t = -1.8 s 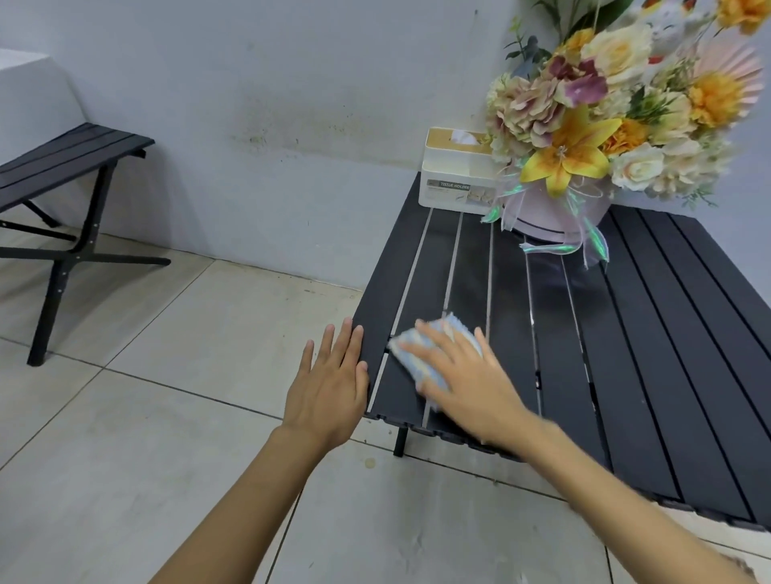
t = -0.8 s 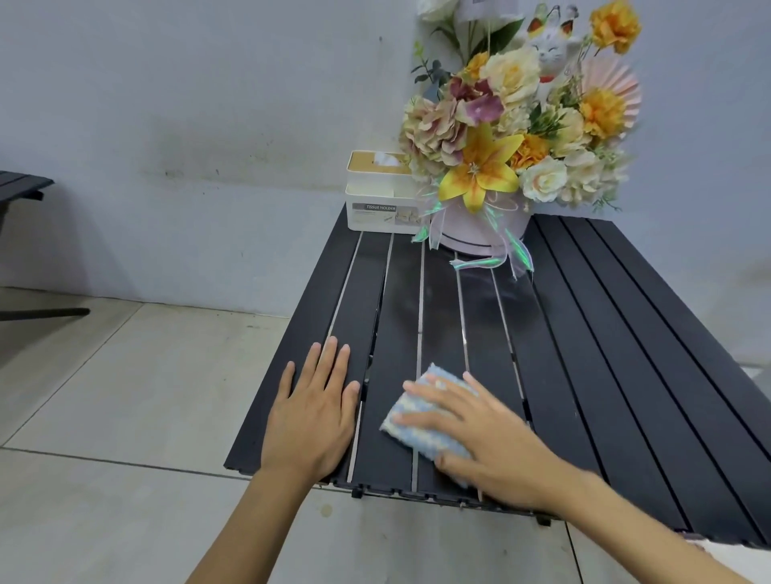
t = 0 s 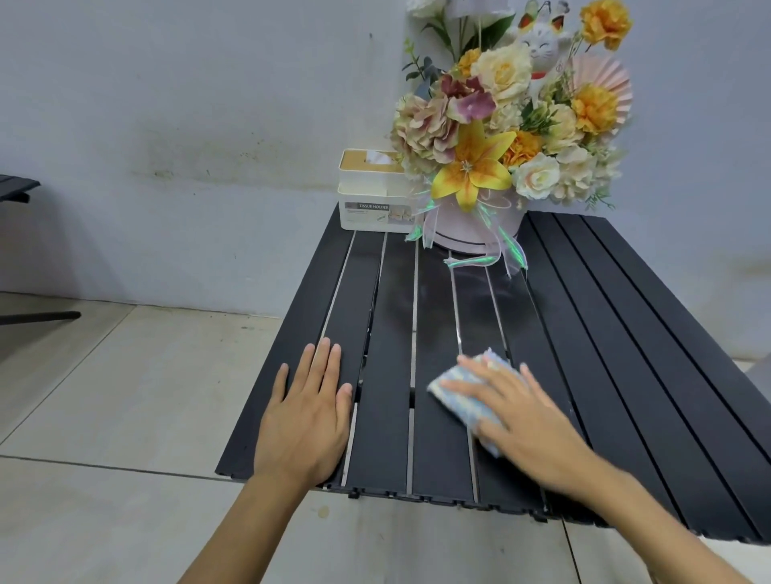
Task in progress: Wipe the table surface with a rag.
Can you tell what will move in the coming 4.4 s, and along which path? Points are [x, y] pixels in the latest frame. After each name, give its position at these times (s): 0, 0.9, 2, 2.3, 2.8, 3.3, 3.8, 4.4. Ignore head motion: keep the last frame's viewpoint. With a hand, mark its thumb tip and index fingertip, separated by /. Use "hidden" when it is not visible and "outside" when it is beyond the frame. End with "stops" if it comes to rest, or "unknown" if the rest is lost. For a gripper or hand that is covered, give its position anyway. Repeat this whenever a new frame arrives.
blue and yellow striped rag: [477, 393] [494, 331] [610, 441] [613, 360] [617, 468] [548, 316] [531, 382] [447, 457]
left hand: [341, 387]/[331, 335] [347, 388]/[344, 337] [508, 390]/[482, 336] [508, 388]/[480, 333] [507, 387]/[482, 332] [502, 382]/[476, 335] [333, 405]/[332, 354] [321, 402]/[323, 352]
right hand: [479, 412]/[437, 381] [480, 340]/[464, 310] [605, 468]/[560, 423] [597, 367]/[575, 337] [620, 509]/[567, 464] [529, 325]/[514, 298] [524, 396]/[495, 364] [448, 491]/[404, 459]

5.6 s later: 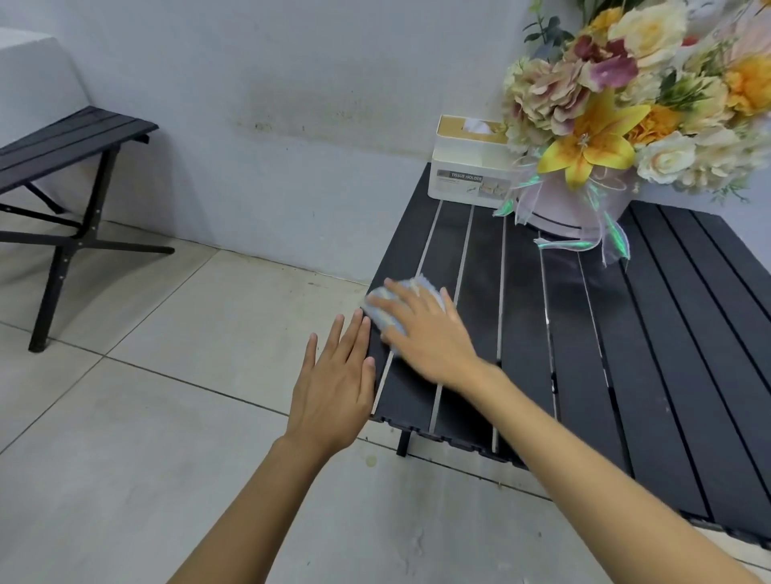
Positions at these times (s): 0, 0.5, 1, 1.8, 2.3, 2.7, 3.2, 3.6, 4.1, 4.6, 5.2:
blue and yellow striped rag: [404, 307] [451, 275] [451, 346] [558, 340] [517, 376] [493, 284] [488, 412] [512, 293] [510, 411] [521, 310] [544, 281]
left hand: [367, 358]/[366, 308] [366, 356]/[365, 307] [372, 353]/[368, 313] [420, 353]/[411, 301] [421, 351]/[411, 311] [420, 354]/[413, 301] stops
right hand: [386, 319]/[371, 289] [439, 282]/[427, 257] [444, 365]/[414, 323] [547, 354]/[521, 322] [505, 400]/[472, 362] [478, 291]/[462, 267] [477, 440]/[437, 391] [491, 300]/[480, 274] [507, 444]/[463, 397] [500, 315]/[487, 288] [526, 286]/[518, 262]

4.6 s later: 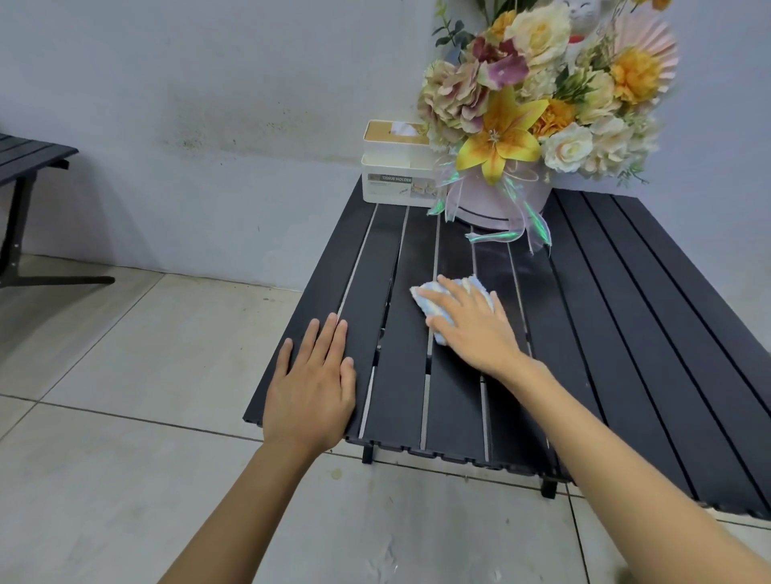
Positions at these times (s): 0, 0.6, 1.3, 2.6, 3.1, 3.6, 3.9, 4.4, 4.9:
blue and yellow striped rag: [452, 305] [475, 273] [422, 275] [363, 319] [459, 371] [480, 308] [493, 379] [497, 319] [512, 282]
left hand: [344, 361]/[340, 309] [346, 362]/[341, 309] [344, 361]/[339, 307] [279, 384]/[278, 342] [396, 342]/[403, 301] [411, 348]/[403, 293] stops
right hand: [432, 312]/[418, 286] [458, 281]/[450, 258] [406, 281]/[394, 260] [344, 325]/[333, 298] [454, 393]/[417, 358] [460, 318]/[440, 291] [487, 399]/[452, 375] [490, 330]/[459, 304] [496, 287]/[482, 264]

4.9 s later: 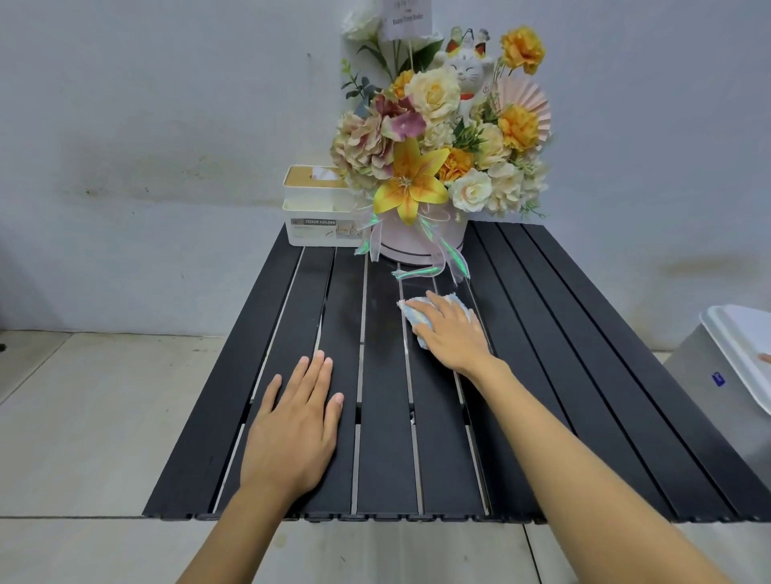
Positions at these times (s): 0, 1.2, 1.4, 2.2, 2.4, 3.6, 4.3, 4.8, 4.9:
blue and yellow striped rag: [436, 317] [337, 450] [342, 382] [322, 362] [334, 316] [299, 263] [344, 425] [357, 272] [329, 310]
left hand: [332, 398]/[326, 347] [250, 447]/[253, 376] [253, 426]/[248, 377] [239, 428]/[244, 391] [240, 428]/[244, 390] [260, 343]/[243, 305] stops
right hand: [421, 323]/[407, 301] [323, 473]/[283, 443] [330, 395]/[303, 372] [306, 369]/[285, 348] [312, 326]/[302, 307] [286, 265]/[275, 258] [348, 470]/[301, 447] [341, 275]/[329, 261] [320, 320]/[296, 300]

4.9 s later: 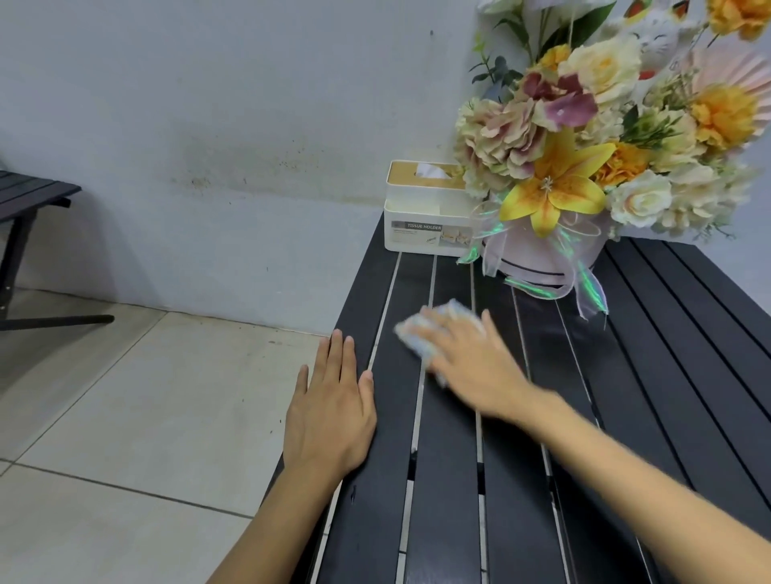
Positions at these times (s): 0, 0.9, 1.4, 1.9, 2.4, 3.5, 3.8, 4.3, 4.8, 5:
blue and yellow striped rag: [441, 336] [444, 443] [611, 382] [670, 442] outside [362, 336] [353, 421] [448, 357] [602, 531] [669, 498]
left hand: [361, 365]/[344, 325] [355, 366]/[342, 327] [464, 428]/[454, 381] [482, 466]/[455, 422] [396, 518]/[377, 408] [315, 493]/[317, 400] [319, 492]/[317, 403] [320, 492]/[319, 401] [336, 490]/[328, 409] [338, 482]/[328, 417]
right hand: [430, 347]/[402, 319] [438, 478]/[388, 431] [592, 383]/[561, 353] [655, 449]/[599, 409] outside [357, 338]/[334, 322] [354, 436]/[319, 390] [440, 355]/[420, 328] [611, 549]/[539, 486] [645, 498]/[602, 435]

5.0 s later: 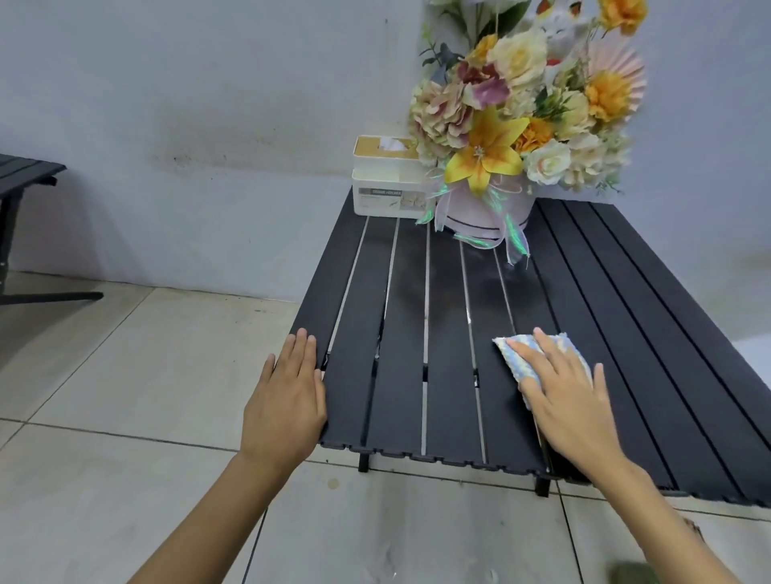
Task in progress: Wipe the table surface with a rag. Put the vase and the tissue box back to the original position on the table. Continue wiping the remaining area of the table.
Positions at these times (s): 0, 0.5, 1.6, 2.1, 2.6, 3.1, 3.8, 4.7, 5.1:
blue and yellow striped rag: [542, 365] [561, 355] [561, 355] [561, 355] [561, 355] [561, 355] [561, 355] [486, 376] [470, 276]
pink vase with flower arrangement: [506, 124] [506, 124] [552, 136] [589, 139] stops
white tissue box with wooden lid: [390, 178] [390, 178] [390, 178] [390, 178] [390, 178] [438, 184] [461, 185] stops
left hand: [317, 371]/[309, 338] [402, 206]/[397, 199] [489, 162]/[505, 179] [514, 184]/[522, 192] [367, 160]/[358, 152] [423, 197]/[418, 176] [447, 285]/[449, 264] [428, 321]/[433, 286] [406, 311]/[408, 283]
right hand: [530, 369]/[509, 336] [640, 180]/[612, 174] [594, 181]/[581, 180] [635, 198]/[625, 201] [447, 149]/[444, 150] [468, 198]/[481, 178] [523, 293]/[514, 277] [462, 388]/[442, 369] [446, 275]/[444, 262]

